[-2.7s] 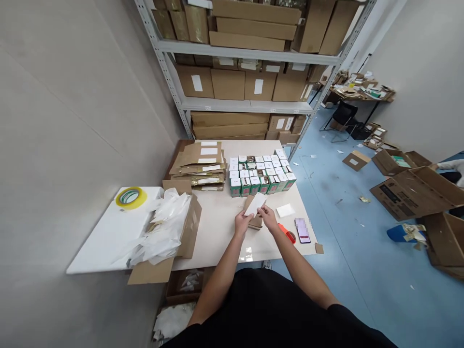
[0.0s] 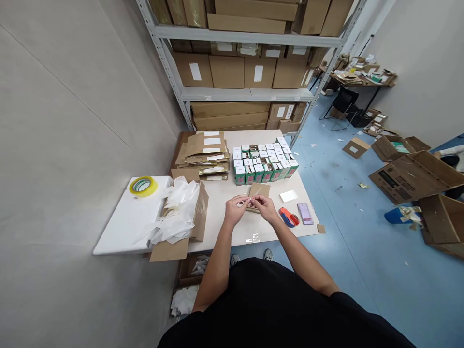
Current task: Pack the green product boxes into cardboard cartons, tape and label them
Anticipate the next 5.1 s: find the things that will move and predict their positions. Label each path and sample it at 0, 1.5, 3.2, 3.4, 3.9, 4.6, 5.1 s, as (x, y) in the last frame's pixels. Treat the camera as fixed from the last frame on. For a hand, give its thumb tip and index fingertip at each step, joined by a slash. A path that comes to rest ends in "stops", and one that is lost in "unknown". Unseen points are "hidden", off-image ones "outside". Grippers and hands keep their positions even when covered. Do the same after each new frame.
white adhesive label: (245, 202) (255, 194) (155, 328) outside outside (220, 222) (282, 185)
label backing paper: hidden hidden (193, 279) (184, 288) hidden hidden hidden
left hand: (251, 200)/(252, 198) (260, 197)/(256, 189) (148, 345)/(163, 336) outside outside (228, 232)/(221, 230) (282, 204)/(272, 196)
right hand: (252, 200)/(250, 201) (262, 195)/(261, 197) (190, 278)/(194, 271) (181, 285)/(185, 283) (179, 284)/(182, 279) (230, 225)/(229, 234) (286, 192)/(282, 196)

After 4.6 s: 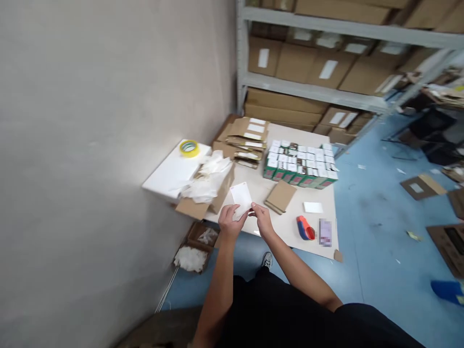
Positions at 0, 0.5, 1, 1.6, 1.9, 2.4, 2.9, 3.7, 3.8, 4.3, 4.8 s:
white adhesive label: (241, 198) (315, 189) (294, 184) (283, 190) (282, 191) (282, 191) hidden hidden hidden hidden hidden
small brown cardboard carton: (280, 197) (280, 197) (280, 197) (280, 197) (281, 192) (281, 192) (268, 190) (262, 179) (262, 178) (252, 204) (191, 295)
left hand: (246, 210)/(240, 206) (307, 209)/(299, 197) (289, 189)/(283, 189) (276, 193)/(275, 192) (276, 194)/(276, 192) (277, 199)/(280, 193) (262, 192)/(259, 191) (260, 193)/(254, 182) (261, 194)/(253, 182) (258, 225)/(241, 211) (207, 311)/(186, 307)
right hand: (251, 204)/(246, 213) (317, 197)/(311, 200) (295, 191)/(291, 194) (282, 198)/(287, 199) (282, 199)/(285, 199) (281, 198)/(288, 201) (274, 197)/(278, 195) (270, 191)/(272, 183) (271, 191)/(272, 182) (268, 216)/(262, 202) (212, 290)/(203, 278)

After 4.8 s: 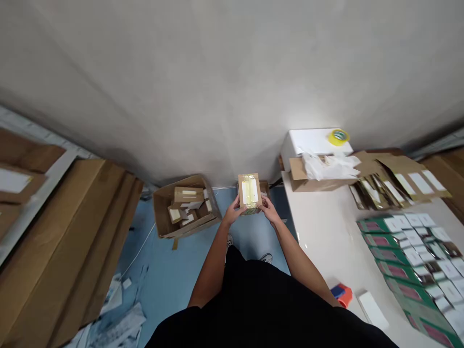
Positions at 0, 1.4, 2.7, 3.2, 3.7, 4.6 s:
orange and blue tape dispenser: (341, 295) (341, 295) hidden (335, 287) (390, 289) (403, 286)
left hand: (247, 207)/(240, 193) (191, 173)/(189, 167) (383, 249)/(387, 246) (363, 254)/(365, 254) (408, 265)/(410, 267) outside/(460, 287)
right hand: (258, 204)/(258, 195) (205, 177)/(207, 168) (381, 287)/(391, 290) (327, 282)/(330, 283) (386, 292)/(380, 293) (402, 295)/(395, 289)

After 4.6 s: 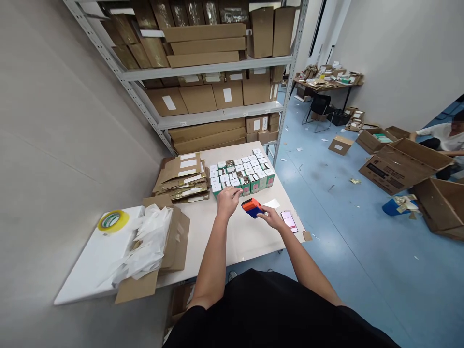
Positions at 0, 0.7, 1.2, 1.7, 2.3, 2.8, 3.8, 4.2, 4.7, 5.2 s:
orange and blue tape dispenser: (253, 208) (235, 200) (193, 204) (151, 232) (101, 263) (99, 256) stops
left hand: (240, 190)/(243, 193) (201, 194)/(199, 184) (162, 214)/(164, 216) (97, 259)/(105, 253) (41, 337)/(52, 326) (102, 266)/(102, 255) (220, 198)/(223, 197) (217, 193)/(219, 188) (217, 198)/(215, 192) (212, 200)/(210, 194)
right hand: (257, 214)/(256, 213) (239, 207)/(241, 209) (198, 210)/(202, 211) unknown

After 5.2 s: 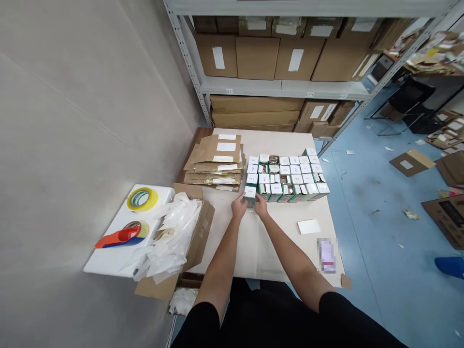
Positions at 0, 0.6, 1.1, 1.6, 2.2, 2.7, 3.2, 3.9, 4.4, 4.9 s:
green product box with white lid: (250, 195) (246, 220) (257, 230) (261, 239) (261, 241) (259, 240) (261, 240) (259, 242) stops
left hand: (245, 201)/(245, 193) (238, 224)/(241, 216) (251, 238)/(252, 229) (260, 248)/(258, 238) (257, 247)/(261, 235) (257, 228)/(255, 221) (258, 237)/(260, 230) (256, 250)/(257, 229) stops
right hand: (255, 202)/(253, 193) (251, 229)/(250, 217) (262, 242)/(261, 230) (267, 247)/(266, 236) (266, 250)/(266, 238) (264, 253)/(263, 240) (263, 245)/(265, 238) (271, 241)/(270, 233) (256, 243)/(261, 236) (264, 236)/(270, 228)

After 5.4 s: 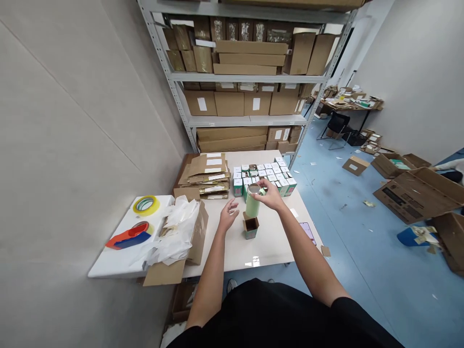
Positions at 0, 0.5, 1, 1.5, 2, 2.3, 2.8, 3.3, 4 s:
left hand: (243, 211)/(234, 196) (255, 197)/(239, 174) (261, 192)/(240, 173) (261, 191)/(239, 172) (260, 191)/(240, 173) (262, 192)/(242, 173) (260, 189)/(243, 173) (259, 190)/(240, 172) (258, 190)/(238, 173)
right hand: (252, 194)/(256, 186) (256, 201)/(254, 184) (256, 209)/(262, 183) (257, 208)/(266, 182) (256, 211)/(266, 185) (257, 211)/(267, 185) (256, 211)/(263, 185) (254, 208)/(266, 183) (251, 209)/(264, 184)

